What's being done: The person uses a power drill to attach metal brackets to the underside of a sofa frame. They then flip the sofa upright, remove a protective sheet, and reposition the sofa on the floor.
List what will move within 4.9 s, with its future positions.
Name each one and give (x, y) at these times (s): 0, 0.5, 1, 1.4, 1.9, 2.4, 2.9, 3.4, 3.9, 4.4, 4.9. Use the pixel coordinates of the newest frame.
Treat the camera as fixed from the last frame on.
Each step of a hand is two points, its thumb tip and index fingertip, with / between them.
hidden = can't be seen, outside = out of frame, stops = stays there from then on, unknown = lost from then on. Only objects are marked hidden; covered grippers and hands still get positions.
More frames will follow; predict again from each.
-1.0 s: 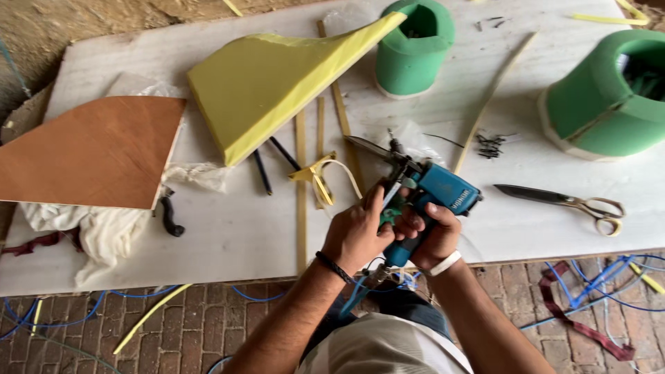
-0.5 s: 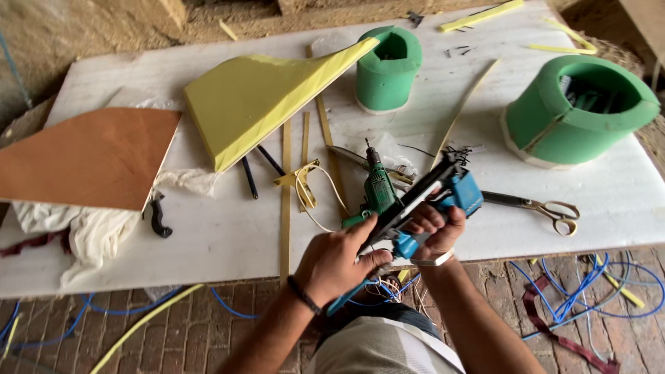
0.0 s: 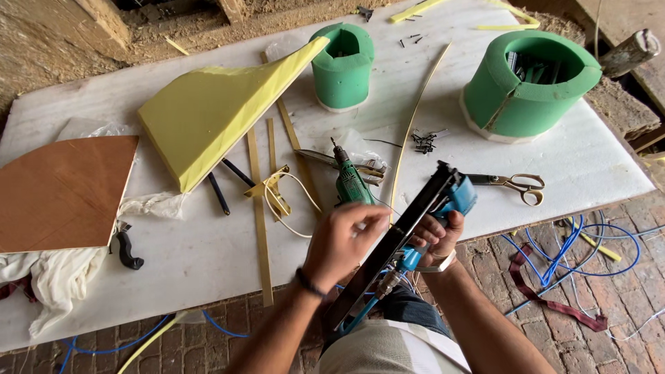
blue pneumatic staple gun: (426, 220) (427, 203) (405, 205) (399, 198) (395, 207) (437, 188) (423, 183) (422, 181) (409, 176) (297, 250) outside
green power drill: (350, 185) (350, 185) (350, 185) (350, 185) (350, 185) (341, 203) (353, 159) (353, 159) (353, 159) (353, 159) hidden
brass-handled scissors: (351, 167) (351, 167) (351, 167) (351, 167) (351, 167) (351, 167) (351, 167) (349, 166) (290, 206) outside outside
clear plastic bag: (359, 149) (359, 149) (359, 149) (359, 149) (359, 149) (359, 149) (359, 149) (359, 149) (324, 156) (294, 199) (294, 199)
left hand: (388, 222)/(389, 212) (421, 178)/(423, 167) (349, 181)/(348, 179) (328, 269)/(335, 259) (359, 221)/(380, 231) (349, 210)/(310, 200) (330, 179)/(307, 174) (338, 168)/(333, 173) (260, 217)/(264, 210) outside outside
right hand: (456, 211)/(437, 217) (442, 198)/(421, 199) (418, 192)/(401, 198) (413, 187)/(394, 188) (411, 197)/(380, 199) (437, 185)/(413, 185) (410, 188)/(414, 187) (414, 185)/(415, 188) (400, 188)/(401, 187) (297, 275)/(302, 269) outside

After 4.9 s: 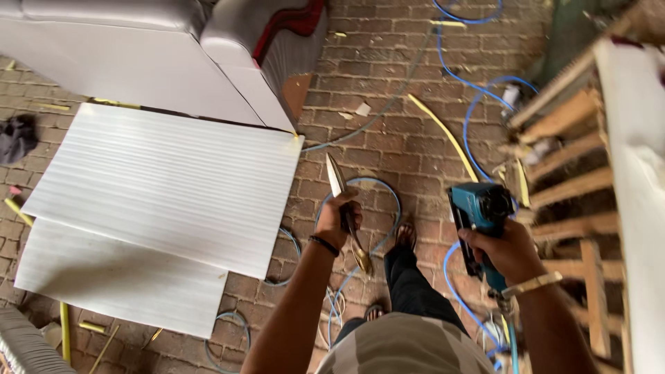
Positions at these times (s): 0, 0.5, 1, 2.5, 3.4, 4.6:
blue pneumatic staple gun: (482, 226) (433, 181) (516, 157) outside outside outside
brass-handled scissors: (348, 218) (302, 211) (390, 206) outside outside outside
left hand: (352, 193)/(353, 196) (303, 182)/(298, 195) (369, 177)/(366, 186) outside outside outside
right hand: (465, 235)/(473, 241) (421, 190)/(429, 199) (502, 170)/(505, 176) outside outside outside

